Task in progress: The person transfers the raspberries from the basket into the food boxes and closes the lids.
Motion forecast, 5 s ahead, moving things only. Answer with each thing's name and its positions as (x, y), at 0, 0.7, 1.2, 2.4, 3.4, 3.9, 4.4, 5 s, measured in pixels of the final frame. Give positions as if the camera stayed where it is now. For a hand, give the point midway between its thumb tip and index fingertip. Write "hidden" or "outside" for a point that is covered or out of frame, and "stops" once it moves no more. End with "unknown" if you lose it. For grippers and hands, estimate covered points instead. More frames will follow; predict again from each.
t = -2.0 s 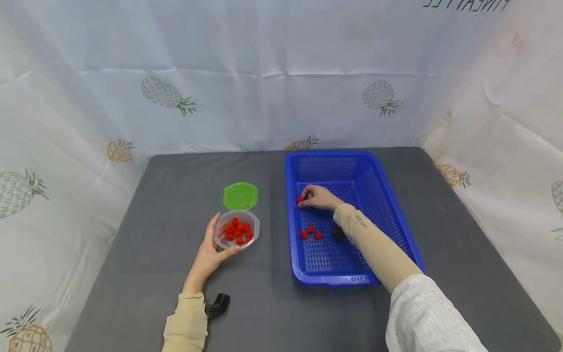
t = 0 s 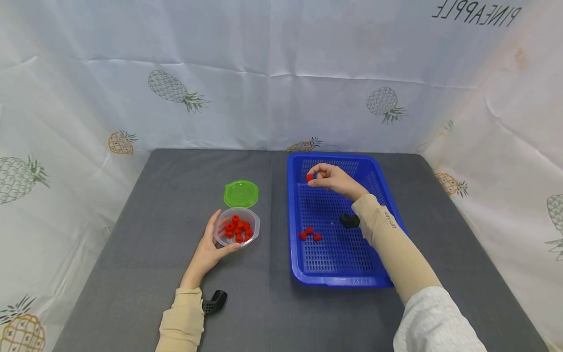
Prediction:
red raspberry: (310, 177) (284, 178) (263, 184) (225, 208) (232, 217) (235, 216) (235, 218) hidden
right hand: (309, 181) (283, 182) (262, 188) (222, 213) (230, 223) (233, 220) (233, 221) (229, 218)

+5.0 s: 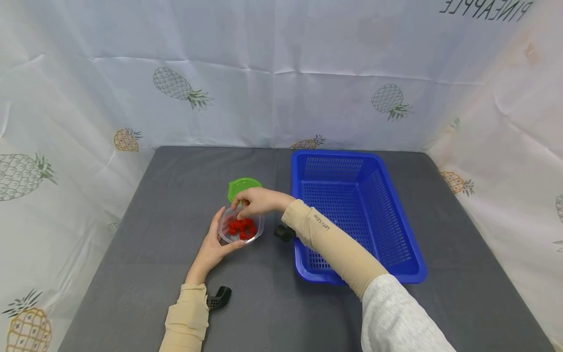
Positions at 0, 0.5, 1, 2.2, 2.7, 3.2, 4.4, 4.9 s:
right hand: (233, 216) (234, 209) (258, 195) (303, 197) (314, 210) (320, 226) (325, 239) (323, 237)

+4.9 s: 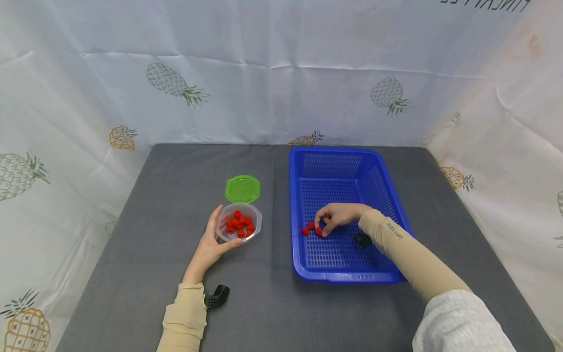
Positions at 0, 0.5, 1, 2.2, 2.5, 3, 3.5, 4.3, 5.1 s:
red raspberry: (318, 231) (318, 230) (317, 225) (311, 208) (304, 206) (291, 203) (272, 202) (239, 210) (228, 208)
right hand: (321, 235) (322, 235) (321, 230) (315, 213) (308, 211) (294, 208) (274, 207) (241, 214) (228, 211)

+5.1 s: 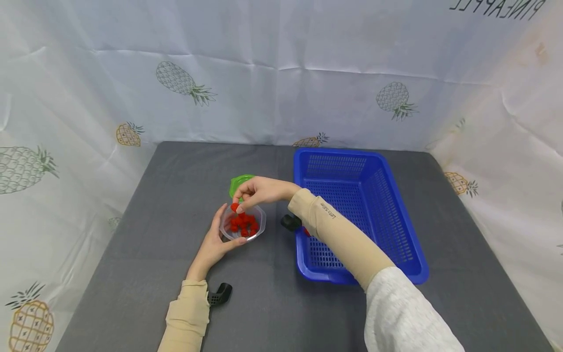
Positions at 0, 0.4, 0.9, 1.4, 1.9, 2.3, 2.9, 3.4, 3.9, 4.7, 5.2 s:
right hand: (234, 210) (235, 214) (238, 217) (236, 216) (233, 209) (244, 201) (274, 193) (302, 198) (314, 206) (318, 224) (315, 228)

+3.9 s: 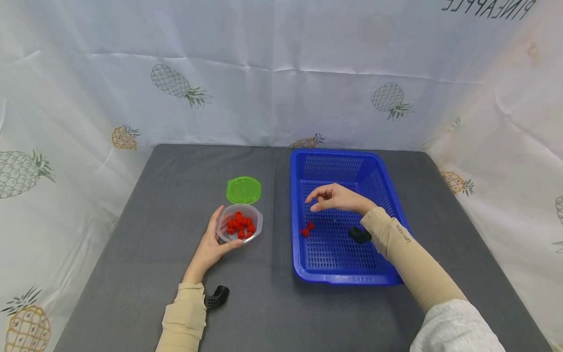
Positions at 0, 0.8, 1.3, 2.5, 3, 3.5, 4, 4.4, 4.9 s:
red raspberry: (310, 226) (310, 226) (308, 224) (307, 221) (311, 210) (311, 199) (298, 192) (277, 190) (244, 191)
right hand: (310, 207) (315, 224) (311, 229) (308, 225) (311, 214) (313, 202) (299, 195) (279, 193) (246, 195)

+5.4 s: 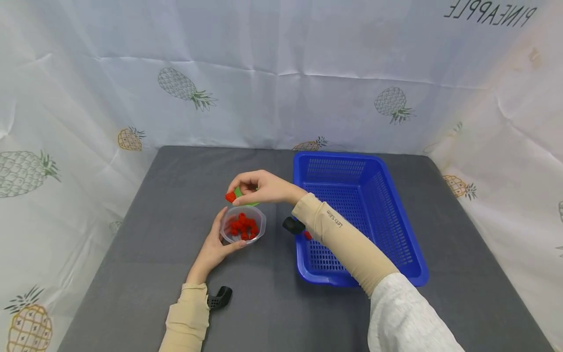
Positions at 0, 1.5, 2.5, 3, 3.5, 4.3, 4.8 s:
red raspberry: (230, 197) (235, 219) stops
right hand: (231, 201) (234, 216) (231, 204) (248, 188) (281, 184) (309, 199) (309, 220)

